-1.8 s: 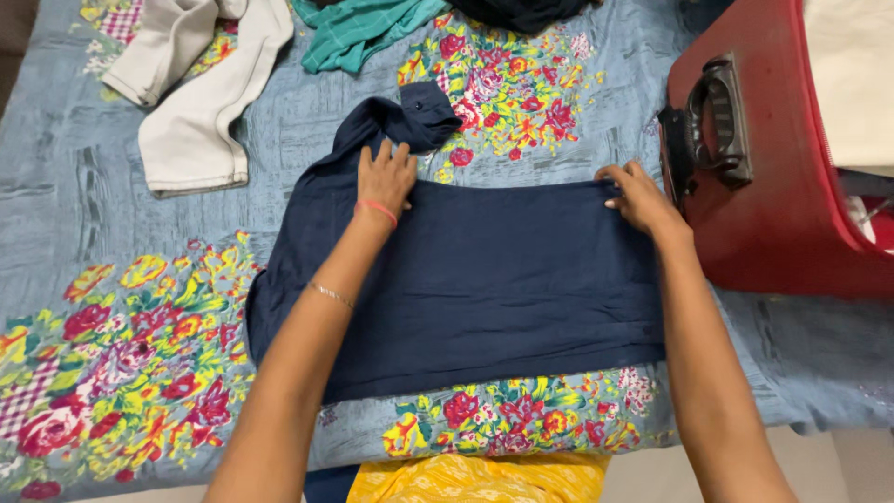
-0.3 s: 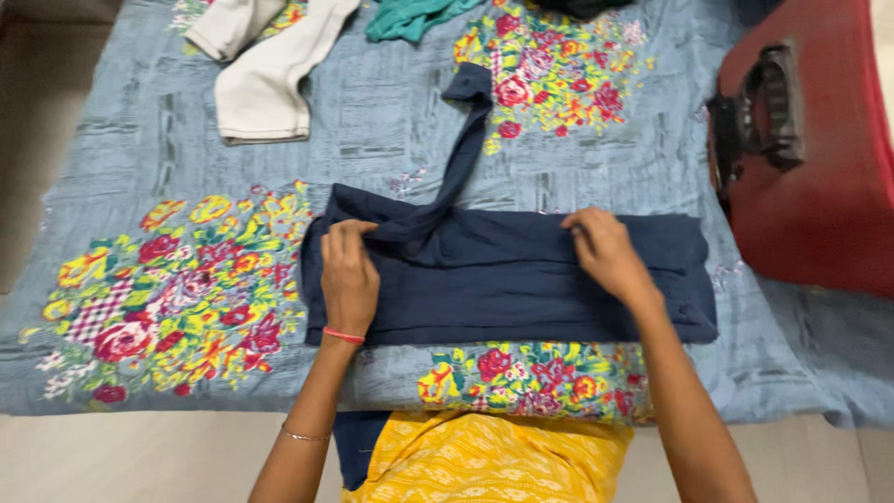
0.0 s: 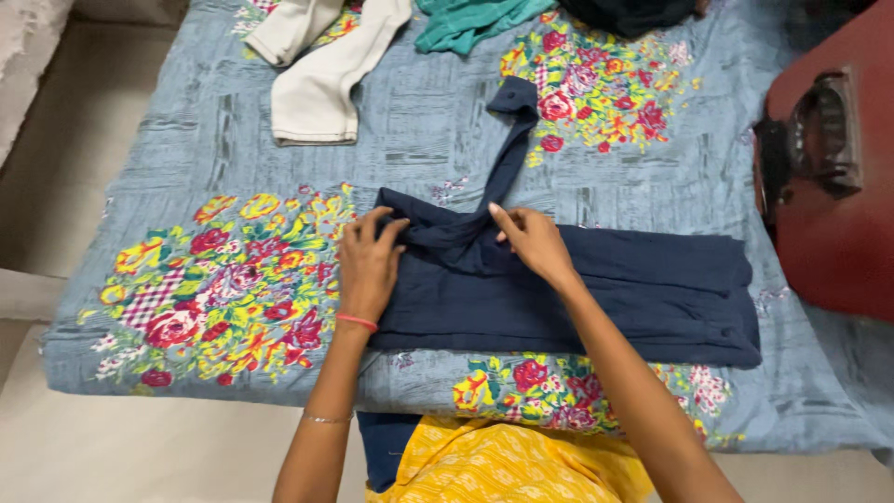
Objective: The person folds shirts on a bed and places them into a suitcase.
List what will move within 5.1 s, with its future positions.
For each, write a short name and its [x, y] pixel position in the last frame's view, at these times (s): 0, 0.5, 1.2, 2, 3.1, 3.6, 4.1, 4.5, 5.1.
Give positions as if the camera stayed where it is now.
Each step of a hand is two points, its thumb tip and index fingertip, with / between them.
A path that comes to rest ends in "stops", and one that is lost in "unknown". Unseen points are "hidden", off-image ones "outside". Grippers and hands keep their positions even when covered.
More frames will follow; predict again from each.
navy blue shirt: [538, 293] [530, 281] [526, 273] [523, 269] [535, 268] [544, 276] stops
left hand: [397, 248]/[401, 226] [411, 271]/[401, 266] [361, 213]/[356, 208] [426, 293]/[425, 277] [500, 276]/[476, 258] [496, 297]/[498, 287] [479, 298]/[470, 288] [397, 241]/[389, 237] [362, 218]/[354, 207]
right hand: [496, 215]/[504, 232] [505, 257]/[500, 262] [496, 272]/[506, 281] [538, 172]/[544, 176] [597, 272]/[641, 240] [703, 245]/[702, 242] [710, 259]/[717, 258] [735, 274]/[738, 266] [738, 252]/[753, 237]

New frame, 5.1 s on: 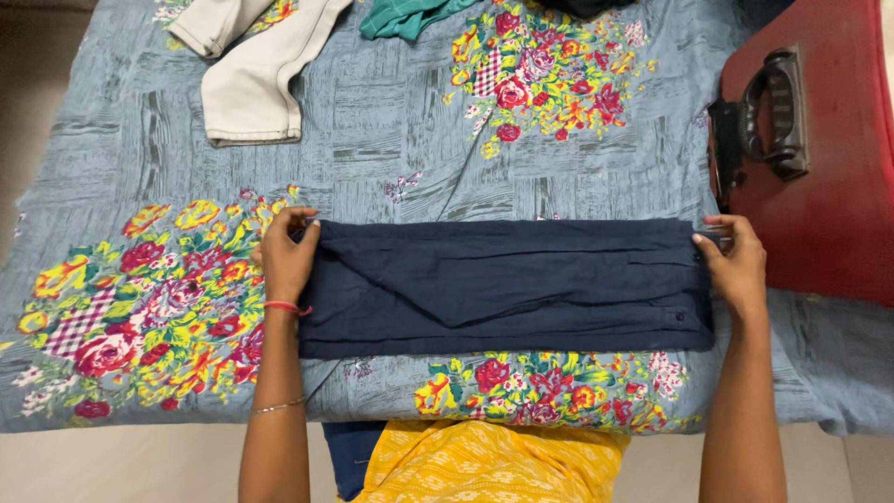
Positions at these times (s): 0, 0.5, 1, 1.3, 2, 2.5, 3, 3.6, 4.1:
navy blue shirt: [503, 288] [500, 286] [498, 290] [498, 290] [498, 290] [498, 290] [479, 282] [491, 289] [440, 295]
left hand: [314, 223]/[305, 211] [434, 249]/[415, 210] [439, 262]/[398, 225] [502, 276]/[475, 225] [388, 232]/[355, 203] [593, 285]/[585, 235] [587, 281]/[576, 236] [585, 277]/[580, 233] [464, 237]/[511, 245]
right hand: [697, 239]/[711, 224] [626, 233]/[645, 208] [620, 249]/[653, 221] [549, 259]/[579, 218] [521, 274]/[543, 235] [620, 257]/[664, 241] [634, 252]/[695, 254] [658, 259]/[667, 231] [508, 274]/[513, 238]

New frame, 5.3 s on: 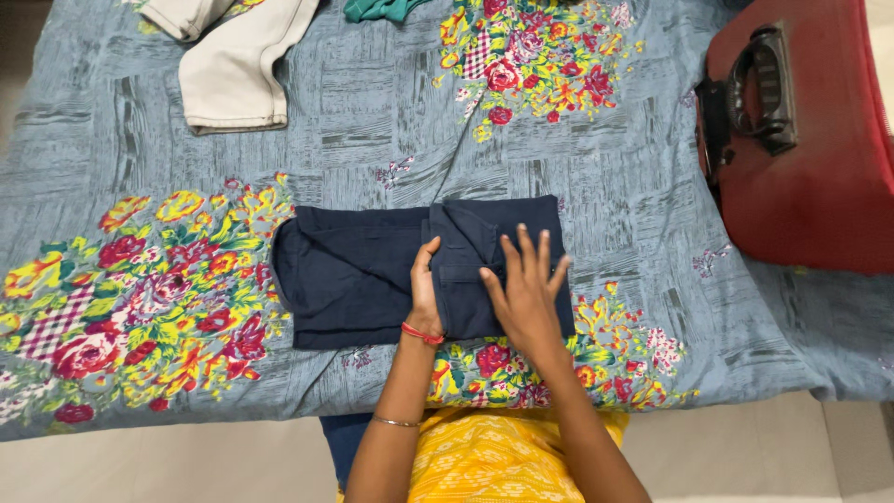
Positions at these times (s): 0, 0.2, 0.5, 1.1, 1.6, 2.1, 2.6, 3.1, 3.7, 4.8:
navy blue shirt: [426, 274] [427, 275] [424, 271] [426, 270] [423, 269] [421, 270] [421, 267] [423, 267] [431, 270] [452, 260]
left hand: [435, 243]/[466, 243] [430, 239]/[457, 235] [436, 239]/[462, 234] [438, 251]/[429, 239] [436, 251]/[431, 239] [439, 254]/[439, 242] [444, 261]/[441, 239] [497, 262]/[477, 214] [483, 265]/[462, 225] [402, 253]/[458, 250]
right hand: [485, 272]/[506, 237] [459, 283]/[465, 244] [478, 277]/[485, 248] [473, 282]/[476, 270] [469, 284]/[471, 273] [482, 286]/[474, 285] [488, 265]/[504, 245] [553, 254]/[573, 239] [541, 268]/[534, 262] [450, 246]/[464, 213]

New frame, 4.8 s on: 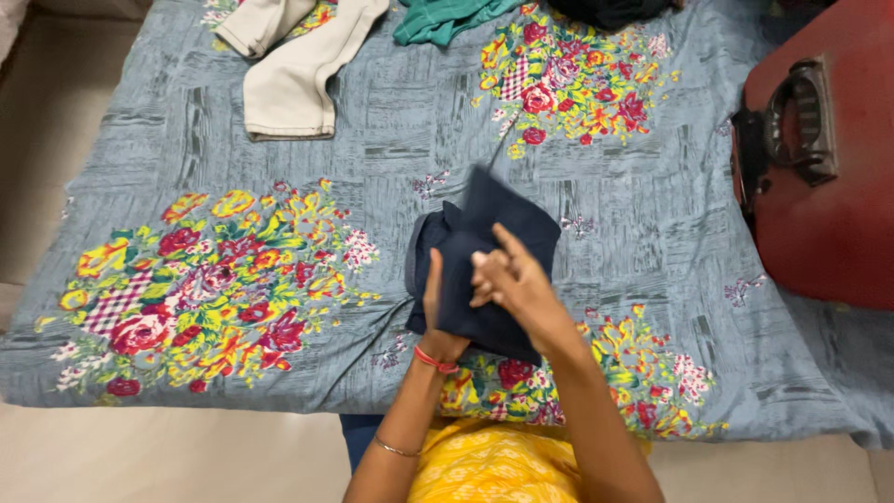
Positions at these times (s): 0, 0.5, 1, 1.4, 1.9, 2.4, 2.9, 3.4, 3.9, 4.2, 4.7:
navy blue shirt: [482, 272] [476, 273] [474, 271] [474, 271] [474, 275] [479, 280] [583, 262] outside outside outside outside
left hand: [434, 264]/[488, 264] [407, 261]/[450, 245] [448, 256]/[418, 212] [462, 263]/[448, 227] [450, 257]/[403, 232] [442, 264]/[436, 255] [535, 253]/[525, 227] [860, 156]/[836, 134] outside outside outside
right hand: [481, 259]/[496, 229] [481, 265]/[502, 226] [464, 277]/[487, 231] [469, 272]/[487, 231] [531, 272]/[556, 253] [526, 293]/[529, 274] [612, 273]/[627, 243] outside outside outside outside

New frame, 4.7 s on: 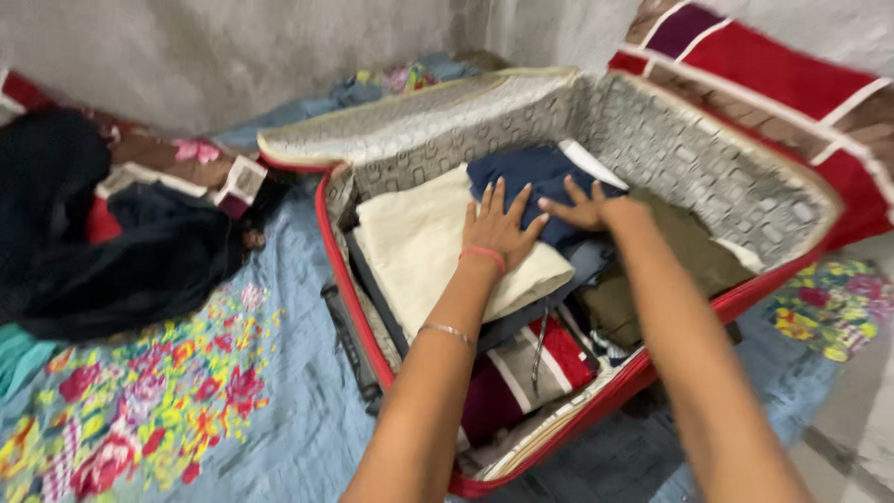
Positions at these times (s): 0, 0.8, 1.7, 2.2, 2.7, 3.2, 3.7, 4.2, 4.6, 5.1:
navy blue shirt: [542, 189] [509, 197] stops
teal shirt: [20, 358] [20, 358] [20, 358] [20, 358] [29, 372] [38, 380] [13, 419] outside outside outside
left hand: [547, 220]/[528, 184] [367, 381]/[352, 315] outside outside outside outside outside outside outside outside
right hand: [544, 207]/[572, 179] [388, 368]/[378, 311] outside outside [46, 451]/[40, 436] [92, 446]/[88, 446] [73, 498]/[71, 497] outside outside outside

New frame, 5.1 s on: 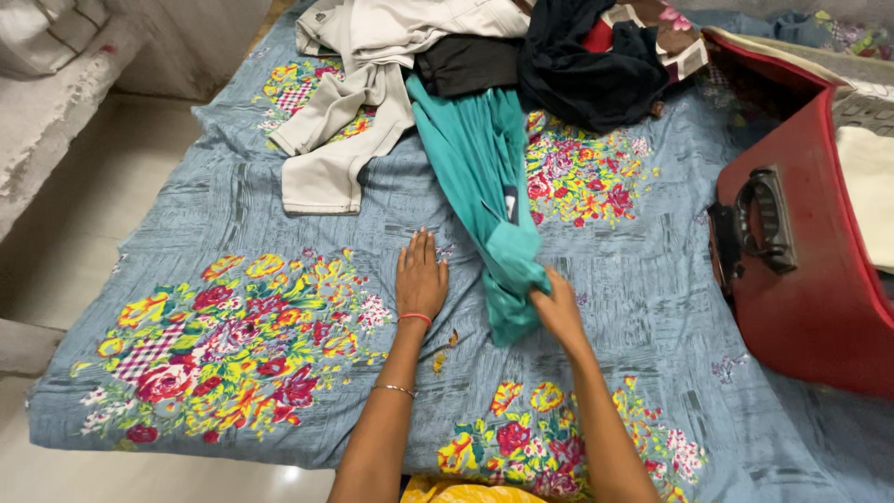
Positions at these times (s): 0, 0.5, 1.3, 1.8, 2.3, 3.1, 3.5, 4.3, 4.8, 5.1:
teal shirt: [482, 189] [489, 213] [480, 219] [477, 241] [510, 306] [509, 282] [645, 103] [554, 157] [538, 200] [540, 206]
left hand: [444, 261]/[427, 234] [444, 258]/[430, 232] [444, 262]/[422, 230] [448, 256]/[468, 238] [536, 349]/[522, 323] [502, 247]/[506, 235] [553, 187]/[517, 135] [576, 64]/[519, 6] [521, 256]/[488, 243] [512, 237]/[494, 238]
right hand: [533, 292]/[529, 275] [558, 327]/[569, 331] [528, 293]/[525, 269] [501, 390]/[492, 367] [667, 307]/[688, 305] [634, 286]/[597, 279] [718, 172]/[748, 149] [619, 66]/[649, 34] [565, 281]/[591, 271] [545, 293]/[582, 278]

